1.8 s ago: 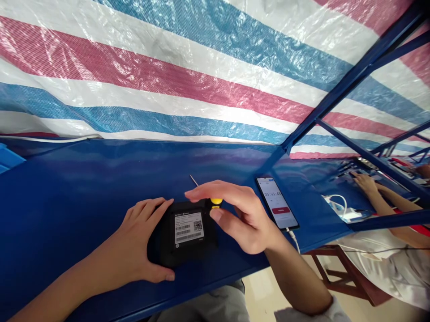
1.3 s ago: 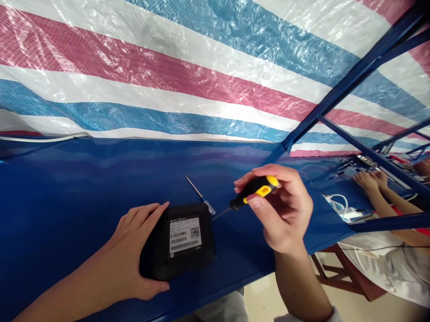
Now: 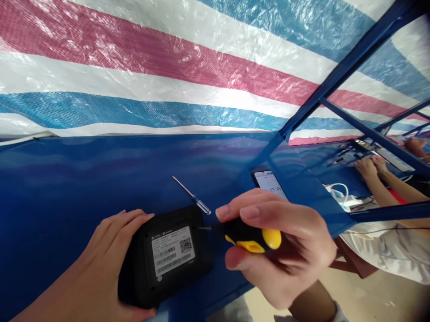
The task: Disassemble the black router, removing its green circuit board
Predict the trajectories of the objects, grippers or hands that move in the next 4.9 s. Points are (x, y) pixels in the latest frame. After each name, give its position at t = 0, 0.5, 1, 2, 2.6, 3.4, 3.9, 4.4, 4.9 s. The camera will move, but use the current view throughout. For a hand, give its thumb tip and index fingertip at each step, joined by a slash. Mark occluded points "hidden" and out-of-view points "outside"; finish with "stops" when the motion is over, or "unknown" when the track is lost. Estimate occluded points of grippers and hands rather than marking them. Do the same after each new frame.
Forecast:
black router with white label: (169, 255) (169, 253) (170, 251) (173, 244) (173, 244) stops
black and yellow screwdriver: (243, 235) (226, 239) (201, 236) (193, 223) (191, 223) (193, 225) (191, 225) (187, 222) (183, 233)
left hand: (147, 286)/(152, 220) (147, 286)/(151, 220) (148, 283)/(153, 220) (148, 278)/(156, 219) (150, 281)/(159, 217) (154, 281)/(159, 214) (154, 288)/(162, 214) (155, 288)/(160, 213) (159, 286)/(160, 213)
right hand: (213, 255)/(244, 229) (199, 251)/(210, 238) (203, 244)/(182, 228) (184, 235)/(160, 214) (187, 227)/(165, 223) (171, 241)/(165, 227) (196, 232)/(167, 226) (192, 229)/(157, 216) (183, 240)/(157, 250)

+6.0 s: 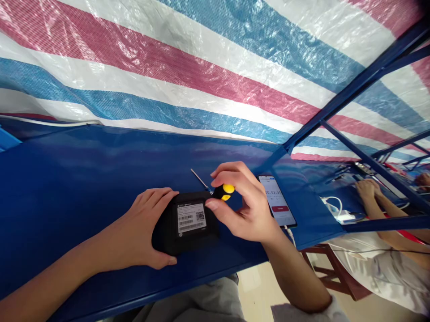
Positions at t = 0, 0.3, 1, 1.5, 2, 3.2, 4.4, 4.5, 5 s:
black router with white label: (189, 222) (190, 221) (191, 220) (191, 220) (191, 222) (193, 219) (198, 223) (199, 227) (201, 227)
black and yellow screwdriver: (222, 192) (225, 185) (185, 181) (182, 184) (177, 184) (187, 187) (207, 183) (208, 186) (211, 187)
left hand: (171, 255)/(179, 197) (173, 255)/(179, 192) (174, 257)/(176, 192) (174, 256)/(176, 192) (175, 257)/(176, 191) (180, 250)/(185, 195) (180, 265)/(185, 200) (180, 270)/(185, 203) (179, 263)/(189, 200)
right hand: (208, 199)/(209, 191) (222, 195)/(225, 169) (173, 192)/(175, 174) (168, 195)/(171, 176) (154, 187)/(164, 178) (188, 191)/(162, 183) (197, 196)/(195, 177) (196, 201)/(196, 183) (199, 199)/(200, 182)

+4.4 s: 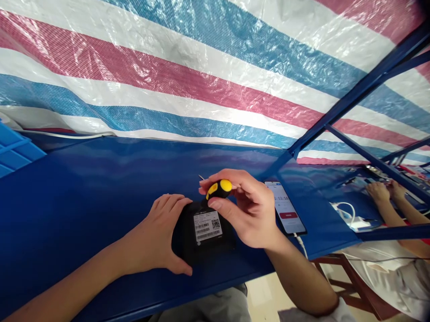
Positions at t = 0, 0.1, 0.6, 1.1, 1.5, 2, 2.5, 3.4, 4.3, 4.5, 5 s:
black router with white label: (206, 230) (207, 234) (209, 233) (209, 236) (206, 237) (199, 234) (198, 239) (204, 234) (205, 229) stops
black and yellow screwdriver: (217, 191) (218, 193) (221, 194) (218, 199) (233, 214) (224, 238) (209, 225) (203, 203) (202, 200) (204, 200) (202, 189)
left hand: (189, 272)/(193, 206) (190, 278)/(193, 209) (189, 270)/(197, 206) (191, 277)/(197, 213) (188, 268)/(197, 209) (191, 258)/(199, 209) (190, 259)/(198, 210) (193, 256)/(201, 209) (192, 259)/(197, 210) (190, 259)/(196, 206) (194, 258)/(197, 203)
right hand: (208, 203)/(207, 185) (207, 207)/(208, 190) (209, 205)/(211, 189) (204, 216)/(208, 195) (209, 246)/(226, 198) (202, 260)/(203, 246) (186, 232)/(193, 218) (202, 206)/(185, 209) (196, 201)/(188, 201) (199, 200)/(186, 203) (197, 196)/(181, 181)

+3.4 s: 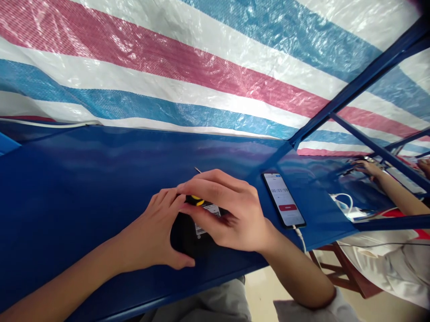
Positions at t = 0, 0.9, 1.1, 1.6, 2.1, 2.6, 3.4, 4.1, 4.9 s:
black router with white label: (200, 229) (201, 223) (201, 222) (202, 222) (202, 222) (201, 221) (203, 221) (203, 219) (200, 217)
black and yellow screwdriver: (195, 199) (195, 197) (197, 197) (194, 184) (198, 192) (192, 188) (198, 189) (197, 181) (219, 248)
left hand: (189, 251)/(197, 203) (188, 254)/(193, 204) (186, 254)/(192, 200) (191, 253)/(193, 197) (186, 252)/(190, 200) (187, 254)/(191, 197) (189, 249)/(192, 195) (189, 251)/(190, 193) (191, 240)/(195, 194)
right hand: (195, 203)/(173, 208) (188, 197)/(177, 199) (191, 196)/(174, 201) (189, 192)/(168, 174) (204, 193)/(181, 197) (197, 191)/(173, 187) (184, 194)/(175, 186) (197, 186)/(180, 164) (201, 254)/(197, 252)

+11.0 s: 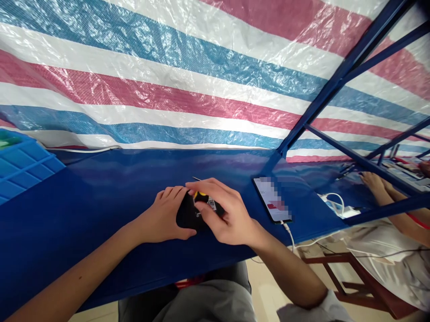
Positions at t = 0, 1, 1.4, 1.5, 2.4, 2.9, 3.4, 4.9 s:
black router with white label: (200, 212) (199, 210) (199, 211) (199, 210) (200, 210) (200, 209) (200, 208) (199, 201)
black and yellow screwdriver: (201, 198) (205, 197) (200, 201) (201, 195) (205, 195) (207, 197) (206, 191) (202, 180)
left hand: (194, 230)/(194, 197) (192, 229)/(193, 193) (194, 228)/(194, 194) (194, 229)/(193, 192) (194, 229)/(193, 194) (195, 228)/(194, 192) (194, 229)/(192, 191) (193, 220)/(191, 184)
right hand: (200, 205)/(186, 193) (204, 202)/(190, 192) (189, 208)/(185, 197) (198, 203)/(186, 190) (205, 201)/(188, 193) (205, 202)/(189, 193) (204, 195)/(194, 187) (197, 183)/(190, 175)

